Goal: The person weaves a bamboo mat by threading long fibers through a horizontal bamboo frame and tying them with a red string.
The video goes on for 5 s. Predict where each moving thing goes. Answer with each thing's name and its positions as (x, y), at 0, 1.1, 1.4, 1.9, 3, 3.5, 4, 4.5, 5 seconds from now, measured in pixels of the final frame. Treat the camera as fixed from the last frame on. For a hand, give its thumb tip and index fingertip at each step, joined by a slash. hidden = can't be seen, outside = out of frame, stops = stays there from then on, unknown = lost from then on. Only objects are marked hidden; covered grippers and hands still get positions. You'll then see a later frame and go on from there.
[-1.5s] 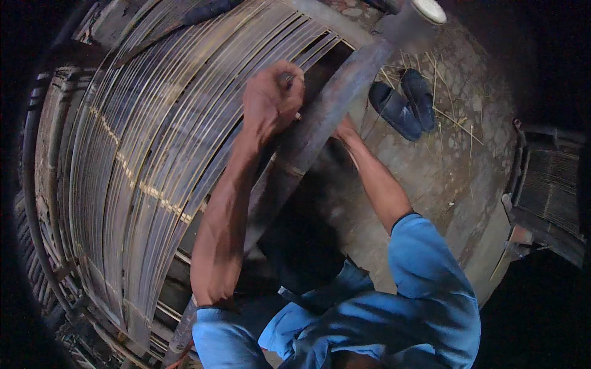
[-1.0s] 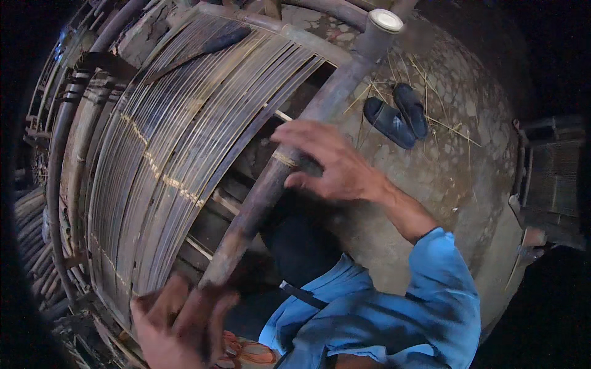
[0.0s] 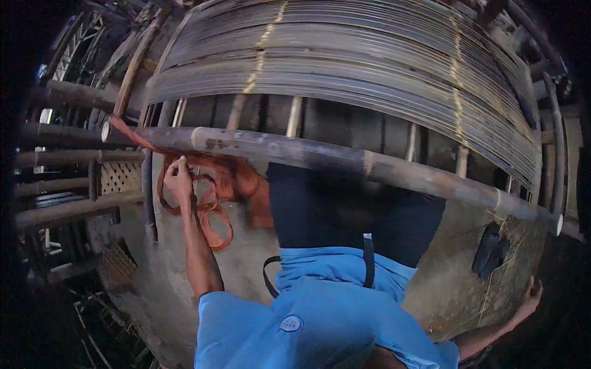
bundle of red string: (211, 171) (200, 160) (202, 150) (222, 147) (210, 159) (221, 168) stops
thin red string strand: hidden hidden hidden hidden hidden (450, 185) (513, 185) (399, 194) (388, 211)
left hand: (182, 157)/(186, 160) (186, 162)/(184, 156) (199, 172)/(195, 156) (221, 164)/(225, 155) (202, 177)/(213, 189) (263, 199)/(256, 196) (248, 192)/(229, 162) (252, 188)/(252, 180) (321, 206)/(319, 202)
right hand: (534, 281)/(538, 284) (243, 185)/(241, 152) (220, 195)/(221, 173) (242, 173)/(247, 155) (231, 198)/(224, 201) (464, 201)/(459, 189) (538, 200)/(535, 190) (537, 244)/(547, 238) (442, 217)/(436, 215)

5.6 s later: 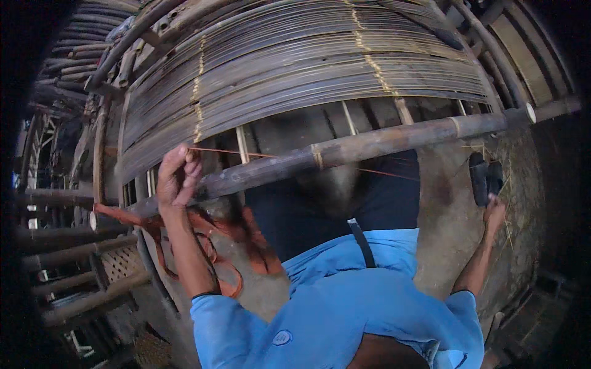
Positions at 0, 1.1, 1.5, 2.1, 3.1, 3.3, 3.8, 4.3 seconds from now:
thin red string strand: (314, 162) (359, 173) (352, 186) (344, 167) (374, 148) (371, 157) (367, 156) (362, 159)
left hand: (180, 146)/(186, 160) (299, 111)/(306, 124) (325, 129)/(327, 124) (345, 167)/(343, 167) (361, 133)/(364, 133) (355, 128)/(361, 128) (364, 143)/(369, 142) (362, 150)/(366, 151)
right hand: (489, 193)/(490, 193) (370, 186)/(367, 194) (359, 201)/(357, 203) (345, 158)/(343, 156) (379, 152)/(378, 145) (377, 157)/(380, 152) (368, 158)/(372, 157) (365, 163)/(369, 157)

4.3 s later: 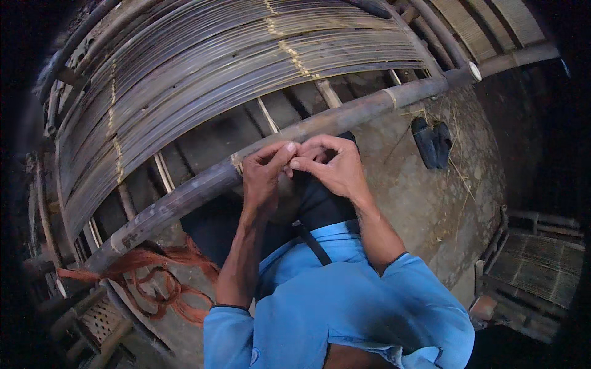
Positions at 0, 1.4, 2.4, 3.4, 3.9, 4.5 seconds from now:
thin red string strand: (295, 157) (282, 169) (296, 179) (280, 168) (302, 188) (278, 149)
left hand: (292, 147)/(298, 146) (279, 170)/(273, 155) (291, 179)/(296, 174) (273, 171)/(276, 172) (264, 129)/(260, 130) (260, 151)/(265, 134)
right hand: (298, 160)/(302, 152) (291, 173)/(292, 167) (303, 179)/(300, 172) (295, 163)/(292, 159) (275, 126)/(276, 123) (288, 145)/(280, 141)

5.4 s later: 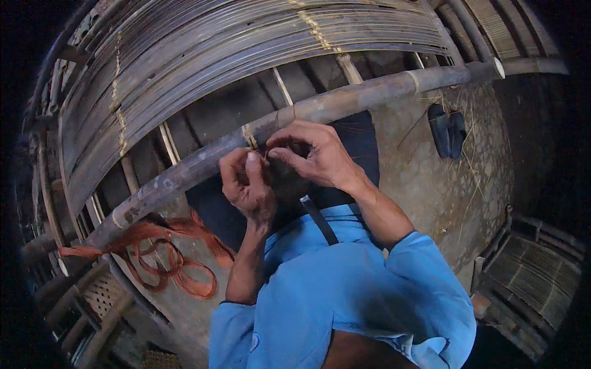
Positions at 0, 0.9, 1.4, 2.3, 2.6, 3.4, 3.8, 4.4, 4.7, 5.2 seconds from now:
thin red string strand: (273, 125) (286, 127) (286, 123) (284, 125) (287, 120) (290, 124) (297, 126) (285, 84) (300, 96) (294, 94)
left hand: (251, 154)/(252, 153) (281, 132)/(284, 126) (280, 132)/(276, 122) (280, 125)/(286, 124) (285, 125)/(288, 123) (287, 134)/(285, 122) (261, 125)/(256, 119) outside/(204, 35) (295, 49)/(295, 81) (273, 79)/(260, 89)
right hand: (277, 152)/(274, 140) (293, 122)/(295, 114) (296, 125)/(288, 124) (288, 142)/(286, 133) (296, 120)/(296, 112) (296, 125)/(290, 126) (307, 108)/(307, 104) (283, 89)/(275, 87) (308, 95)/(316, 86) (304, 100)/(321, 91)

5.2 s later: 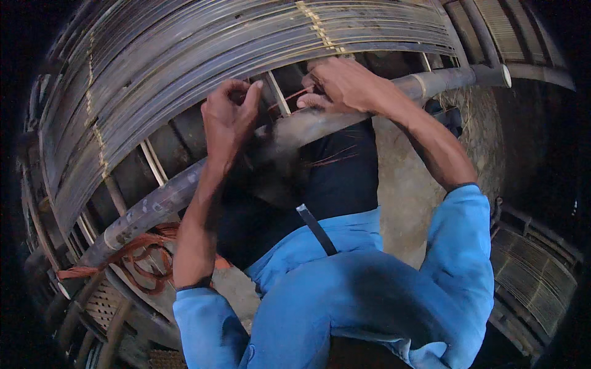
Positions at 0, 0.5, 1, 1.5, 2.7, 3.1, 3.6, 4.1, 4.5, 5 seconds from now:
bundle of red string: (150, 241) (150, 241) (150, 241) (150, 241) (150, 241) (136, 243) (136, 279) (136, 281) (133, 282) (131, 281)
thin red string strand: (288, 98) (294, 109) (291, 116) hidden hidden hidden hidden hidden hidden hidden
left hand: (263, 82)/(248, 92) (285, 85)/(271, 93) (282, 87)/(276, 98) (246, 179)/(225, 189) (134, 265)/(139, 267) (134, 251)/(131, 250) (143, 275)/(135, 259) (148, 271)/(142, 267) stops
right hand: (299, 106)/(318, 93) (307, 99)/(319, 88) (291, 109)/(289, 107) (289, 169)/(304, 149) (434, 169)/(440, 150) (358, 189)/(363, 156) (160, 277)/(155, 252) (165, 257)/(166, 249) (158, 261)/(163, 257) (161, 257)/(167, 255)

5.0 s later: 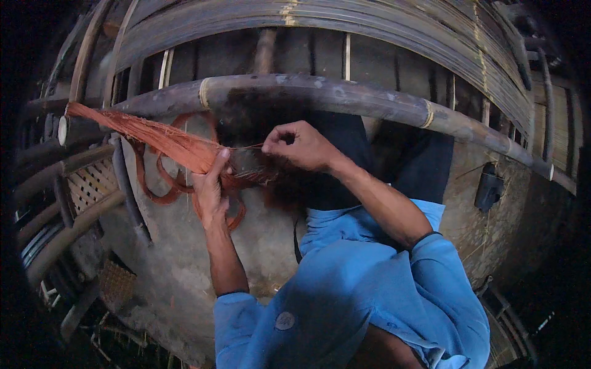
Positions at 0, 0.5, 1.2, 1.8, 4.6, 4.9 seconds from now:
bundle of red string: (194, 153) (188, 162) (183, 148) (216, 146) (205, 133) (193, 127)
thin red string strand: (248, 147) (316, 148) (331, 45) (310, 161) (375, 156) (364, 165)
left hand: (225, 153)/(218, 150) (174, 147)/(166, 145) (283, 192)/(282, 189) (292, 192)/(281, 191) (138, 117)/(141, 107) (136, 126)/(138, 118)
right hand: (264, 148)/(267, 151) (377, 93)/(354, 112) (396, 57)/(380, 38) (364, 167)/(356, 156) (508, 203)/(507, 212) (472, 193)/(484, 176)

